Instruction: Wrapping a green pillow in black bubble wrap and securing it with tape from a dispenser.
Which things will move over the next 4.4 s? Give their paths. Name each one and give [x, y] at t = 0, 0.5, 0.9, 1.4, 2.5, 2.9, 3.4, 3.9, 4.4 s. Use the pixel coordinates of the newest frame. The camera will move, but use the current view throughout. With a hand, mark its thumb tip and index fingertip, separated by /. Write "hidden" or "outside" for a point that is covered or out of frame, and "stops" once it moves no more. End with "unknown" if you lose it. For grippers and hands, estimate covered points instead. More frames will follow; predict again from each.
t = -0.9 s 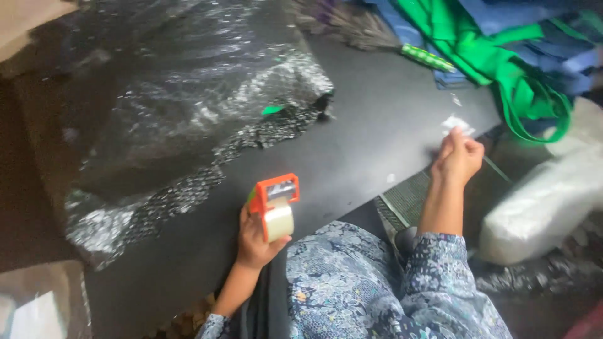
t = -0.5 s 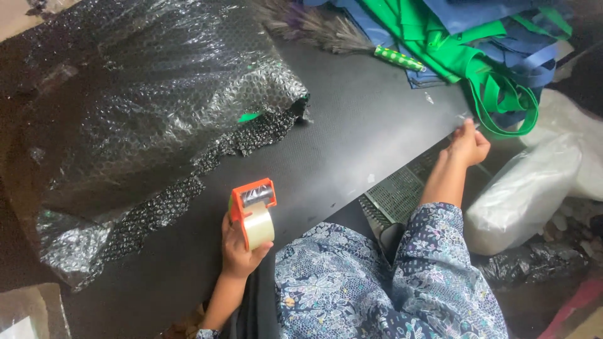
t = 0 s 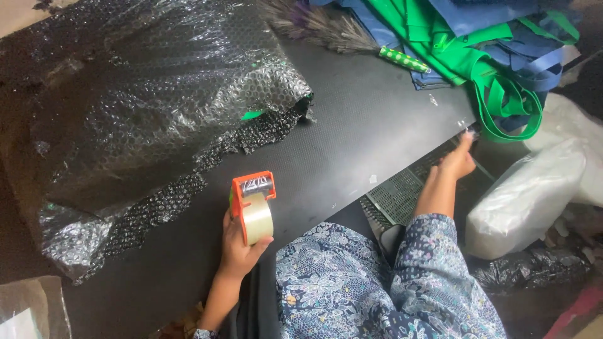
orange tape dispenser with clear tape roll: [253, 206] [270, 208] [271, 210] [263, 210] [281, 212] [280, 210] [282, 209] [282, 221] [278, 223]
piece of clear tape: hidden hidden hidden hidden hidden [284, 167] [291, 172] [326, 155] [466, 153]
left hand: [273, 236]/[254, 206] [289, 236]/[274, 216] [289, 238]/[276, 222] [289, 235]/[273, 219] [299, 251]/[283, 218] [296, 249]/[284, 218] [297, 249]/[285, 215] [298, 253]/[284, 223] [295, 254]/[282, 225]
right hand: [468, 135]/[459, 148] [306, 185]/[314, 158] [287, 200]/[289, 202] [287, 220]/[291, 227] [314, 194]/[318, 189] [286, 165]/[285, 161] [284, 175]/[292, 172] [331, 149]/[339, 143] [467, 151]/[465, 154]

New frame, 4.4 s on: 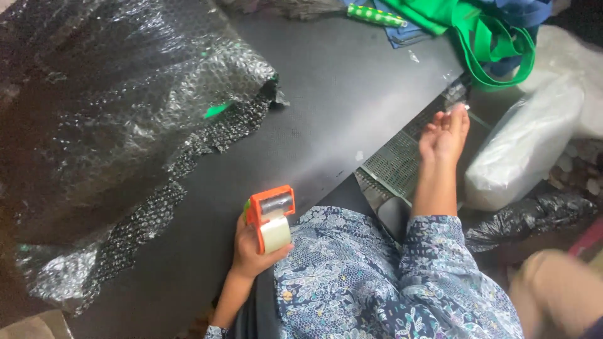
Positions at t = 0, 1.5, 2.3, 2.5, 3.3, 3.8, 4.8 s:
orange tape dispenser with clear tape roll: [270, 218] [268, 212] [278, 214] [279, 216] [285, 222] [279, 210] [279, 207]
piece of clear tape: [459, 109] [425, 109] stops
left hand: [293, 245]/[275, 218] [284, 247]/[276, 211] [299, 245]/[287, 215] [300, 246]/[288, 215] [302, 258]/[293, 237] [299, 256]/[286, 234] [295, 250]/[279, 229]
right hand: [460, 105]/[458, 110] [324, 164]/[344, 148] [285, 212]/[284, 219] [288, 214]/[287, 221] [302, 254]/[314, 246] [307, 197]/[319, 194] [277, 154]/[286, 148]

